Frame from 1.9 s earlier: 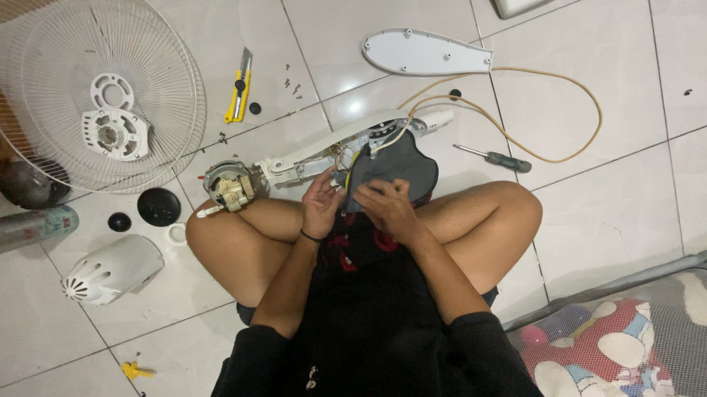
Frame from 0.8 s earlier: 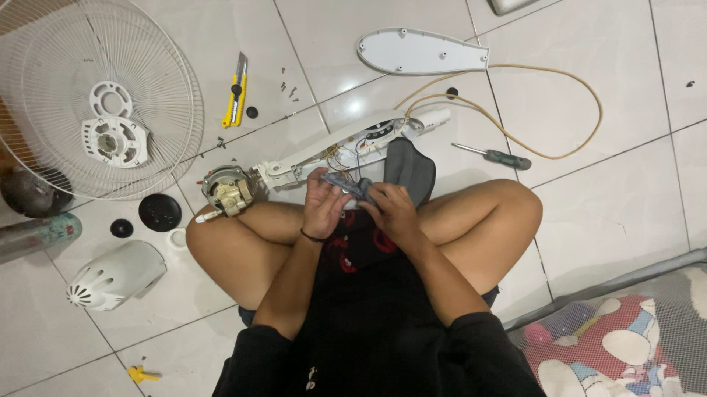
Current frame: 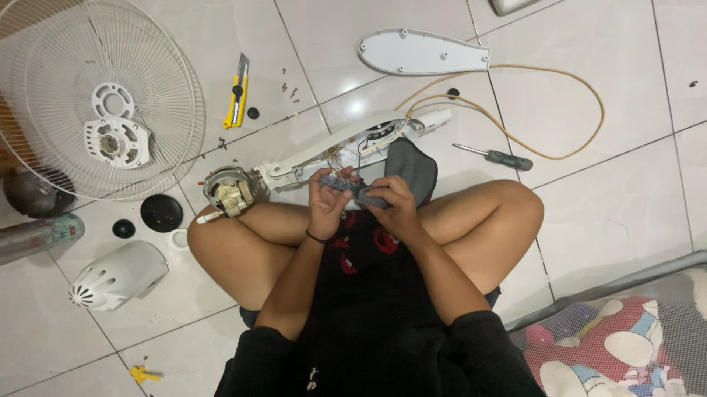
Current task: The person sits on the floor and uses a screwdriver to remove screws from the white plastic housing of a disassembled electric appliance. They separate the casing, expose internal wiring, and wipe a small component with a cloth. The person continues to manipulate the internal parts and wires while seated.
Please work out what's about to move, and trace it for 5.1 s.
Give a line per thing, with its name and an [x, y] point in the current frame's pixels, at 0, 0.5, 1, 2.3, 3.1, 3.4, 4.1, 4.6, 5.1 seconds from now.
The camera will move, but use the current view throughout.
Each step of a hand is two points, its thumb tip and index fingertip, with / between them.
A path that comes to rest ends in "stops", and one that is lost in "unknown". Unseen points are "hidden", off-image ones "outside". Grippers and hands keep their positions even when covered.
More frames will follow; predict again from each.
push-button switch assembly with wires: [342, 184] [343, 186] [343, 188] [344, 199] [358, 194] [356, 189] [357, 198] [357, 185] [355, 202]
left hand: [351, 192]/[331, 168] [354, 193]/[339, 172] [352, 193]/[340, 177] [349, 198]/[346, 185] [359, 196]/[353, 183] [351, 195]/[346, 184] [359, 200]/[354, 188] [358, 199]/[356, 176] [359, 206]/[361, 189]
right hand: [365, 202]/[369, 191] [360, 202]/[359, 181] [361, 201]/[359, 185] [364, 201]/[354, 188] [382, 178]/[380, 173] [425, 174]/[417, 163] [375, 181]/[375, 175] [393, 177]/[397, 170] [371, 193]/[371, 188]

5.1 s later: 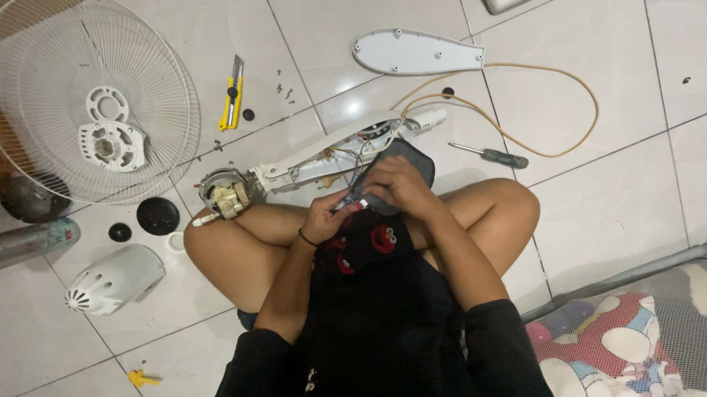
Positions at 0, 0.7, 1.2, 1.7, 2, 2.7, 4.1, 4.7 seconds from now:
push-button switch assembly with wires: [351, 202] [352, 201] [349, 203] [348, 203] [350, 201] [352, 186] [349, 187] [346, 182]
left hand: [355, 206]/[357, 189] [352, 208]/[353, 188] [352, 207]/[354, 188] [350, 207]/[353, 190] [351, 205]/[354, 188] [350, 199]/[349, 178] [342, 194]/[344, 176] [345, 192]/[334, 167]
right hand: [366, 193]/[366, 188] [366, 188]/[367, 182] [361, 200]/[356, 193] [355, 202]/[351, 196] [368, 191]/[365, 185] [382, 176]/[386, 169] [369, 176]/[368, 167] [369, 178]/[368, 171]

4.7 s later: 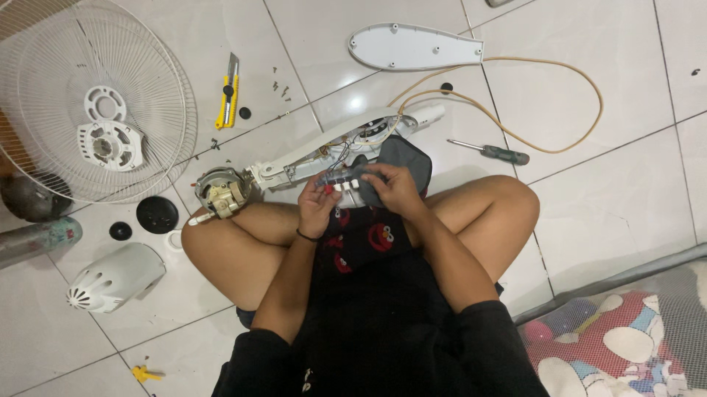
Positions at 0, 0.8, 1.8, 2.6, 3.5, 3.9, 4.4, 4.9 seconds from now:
left hand: [340, 191]/[329, 165] [320, 179]/[321, 159] [337, 190]/[325, 167] [348, 192]/[333, 170] [349, 195]/[340, 176] [345, 194]/[338, 174] [345, 193]/[336, 174] [343, 187]/[331, 166]
right hand: [364, 177]/[362, 169] [354, 189]/[352, 178] [360, 179]/[360, 170] [357, 185]/[355, 172] [355, 191]/[354, 178] [360, 187]/[354, 181] [358, 186]/[355, 178] [379, 170]/[380, 161]

